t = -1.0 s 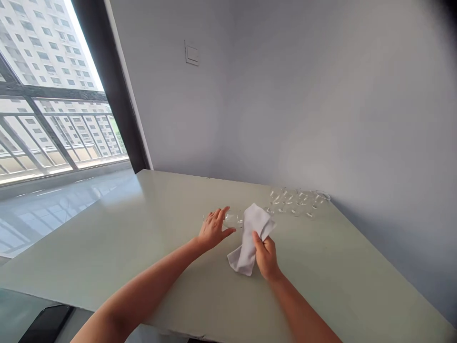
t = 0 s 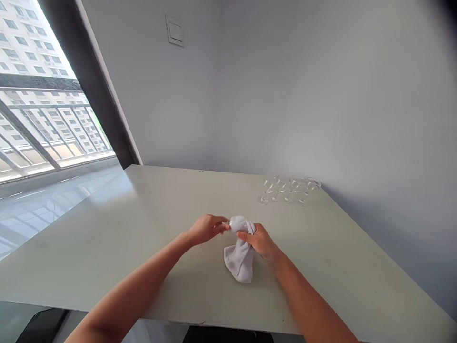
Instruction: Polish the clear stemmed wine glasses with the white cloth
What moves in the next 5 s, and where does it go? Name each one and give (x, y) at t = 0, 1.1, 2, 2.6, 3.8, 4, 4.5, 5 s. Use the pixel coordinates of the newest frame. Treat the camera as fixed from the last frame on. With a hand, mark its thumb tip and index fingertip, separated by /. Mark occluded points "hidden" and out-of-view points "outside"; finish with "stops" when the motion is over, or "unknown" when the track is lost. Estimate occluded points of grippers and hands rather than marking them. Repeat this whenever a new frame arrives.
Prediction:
white cloth: (240, 251) (241, 231) (241, 219) (232, 244) (227, 249) (228, 247) (225, 264) (225, 264)
clear stemmed wine glass: (231, 225) (227, 222) (233, 219) (232, 220) (214, 211) (213, 210) (225, 223) (233, 209)
left hand: (229, 229)/(227, 229) (223, 223)/(218, 231) (229, 225)/(232, 210) (232, 226)/(236, 214) (221, 213)/(211, 201) (222, 216)/(213, 205) (226, 226)/(219, 213) (225, 224)/(220, 205)
right hand: (239, 232)/(244, 238) (245, 227)/(246, 229) (254, 214)/(244, 213) (241, 225)/(235, 227) (231, 232)/(230, 232) (237, 226)/(235, 222) (228, 237)/(231, 234) (227, 218)/(228, 223)

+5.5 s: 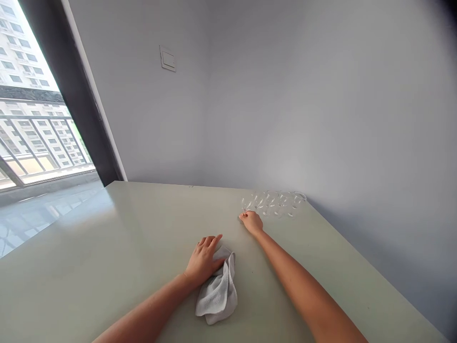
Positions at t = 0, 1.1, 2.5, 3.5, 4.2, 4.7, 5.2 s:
white cloth: (218, 292) (220, 232) (38, 242) (245, 281) (263, 296) stops
clear stemmed wine glass: (246, 207) (248, 209) (248, 209) (248, 209) (241, 204) (169, 201) (158, 199)
left hand: (222, 260)/(223, 237) (212, 242)/(205, 239) (66, 239)/(52, 236) (263, 310)/(266, 277) (241, 210)/(241, 208) (173, 206)/(172, 204) (162, 215)/(153, 207)
right hand: (242, 216)/(243, 221) (233, 235)/(224, 229) (241, 261)/(238, 265) (255, 246)/(249, 246) (258, 242)/(251, 243) (251, 248)/(247, 251) (255, 214)/(256, 209)

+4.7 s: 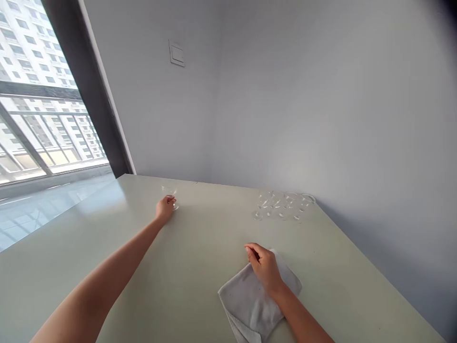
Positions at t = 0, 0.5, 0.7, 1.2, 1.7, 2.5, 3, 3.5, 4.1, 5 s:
clear stemmed wine glass: (171, 195) (161, 192) stops
clear stemmed wine glass: (261, 205) (262, 204) (253, 206) (197, 219) (145, 210) (151, 201) stops
clear stemmed wine glass: (273, 205) (273, 205) (273, 205) (273, 205) (273, 205) (232, 217) (197, 227) (144, 228) (141, 213) (141, 212)
clear stemmed wine glass: (286, 205) (286, 205) (286, 205) (286, 205) (286, 205) (286, 205) (286, 205) (286, 205) (269, 210) (140, 240)
left hand: (175, 201)/(175, 199) (164, 209)/(155, 201) (185, 222)/(181, 210) (201, 226)/(201, 224) (154, 216)/(154, 214) (153, 220)/(150, 212) (205, 234)/(205, 231) (155, 233)/(155, 235) (147, 223)/(144, 218) (149, 239)/(148, 238)
right hand: (249, 249)/(245, 251) (257, 214)/(259, 209) (246, 213)/(247, 215) (206, 235)/(203, 228) (265, 218)/(272, 210) unknown

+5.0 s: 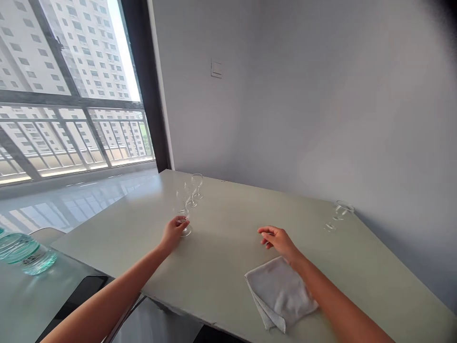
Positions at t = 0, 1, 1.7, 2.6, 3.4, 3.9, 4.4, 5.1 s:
white cloth: (281, 291) (281, 291) (281, 291) (238, 224) (359, 238) (361, 298) (239, 252) (312, 247)
clear stemmed wine glass: (182, 220) (173, 210) stops
clear stemmed wine glass: (338, 214) (278, 211) (174, 228) (166, 224) stops
left hand: (190, 220)/(188, 220) (185, 227)/(183, 219) (185, 232)/(181, 234) (212, 267)/(209, 260) unknown
right hand: (263, 234)/(259, 232) (270, 217)/(271, 215) (257, 254)/(251, 251) (222, 234)/(225, 218) (340, 231)/(346, 227) (335, 297)/(333, 272) (230, 288)/(220, 256) (294, 246)/(294, 234)

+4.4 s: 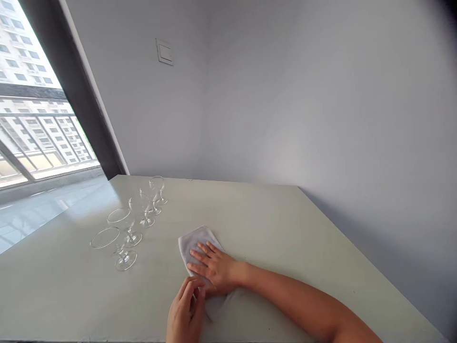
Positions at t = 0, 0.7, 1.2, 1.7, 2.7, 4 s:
white cloth: (204, 259) (273, 230) (266, 242) (243, 240) (222, 249) (250, 223)
clear stemmed wine glass: (114, 248) (114, 248) (114, 247) (193, 220) (220, 227) (214, 226)
left hand: (203, 291)/(207, 290) (181, 285)/(181, 278) (135, 251)/(116, 242) (197, 229)/(191, 222) (214, 230)/(219, 220) (212, 228)/(208, 234)
right hand: (201, 296)/(189, 265) (260, 233)/(260, 221) (250, 237)/(251, 227) (248, 218)/(242, 221) (223, 236)/(218, 230) (252, 224)/(246, 215)

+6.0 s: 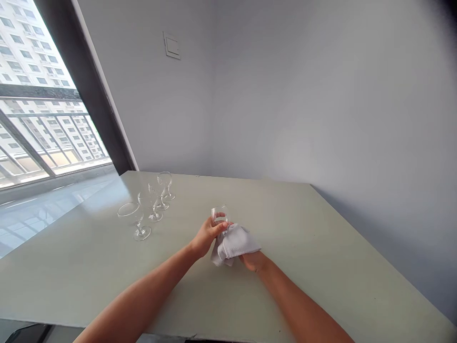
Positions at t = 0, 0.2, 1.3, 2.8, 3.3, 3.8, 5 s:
white cloth: (234, 244) (236, 241) (223, 261) (217, 243) (256, 220) (235, 243) (231, 218)
clear stemmed wine glass: (166, 185) (166, 185) (166, 185) (171, 184) (215, 201) (235, 221) (222, 221)
clear stemmed wine glass: (220, 224) (216, 221) (262, 200) (296, 195) stops
left hand: (226, 222)/(226, 215) (222, 217)/(218, 212) (231, 242)/(233, 224) (180, 185)/(171, 183) (216, 207)/(208, 193) (227, 227)/(232, 213) (221, 227)/(217, 231)
right hand: (228, 236)/(223, 227) (226, 237)/(223, 228) (257, 206)/(256, 207) (210, 264)/(211, 259) (259, 214)/(254, 209) (236, 226)/(229, 222) (232, 237)/(226, 222)

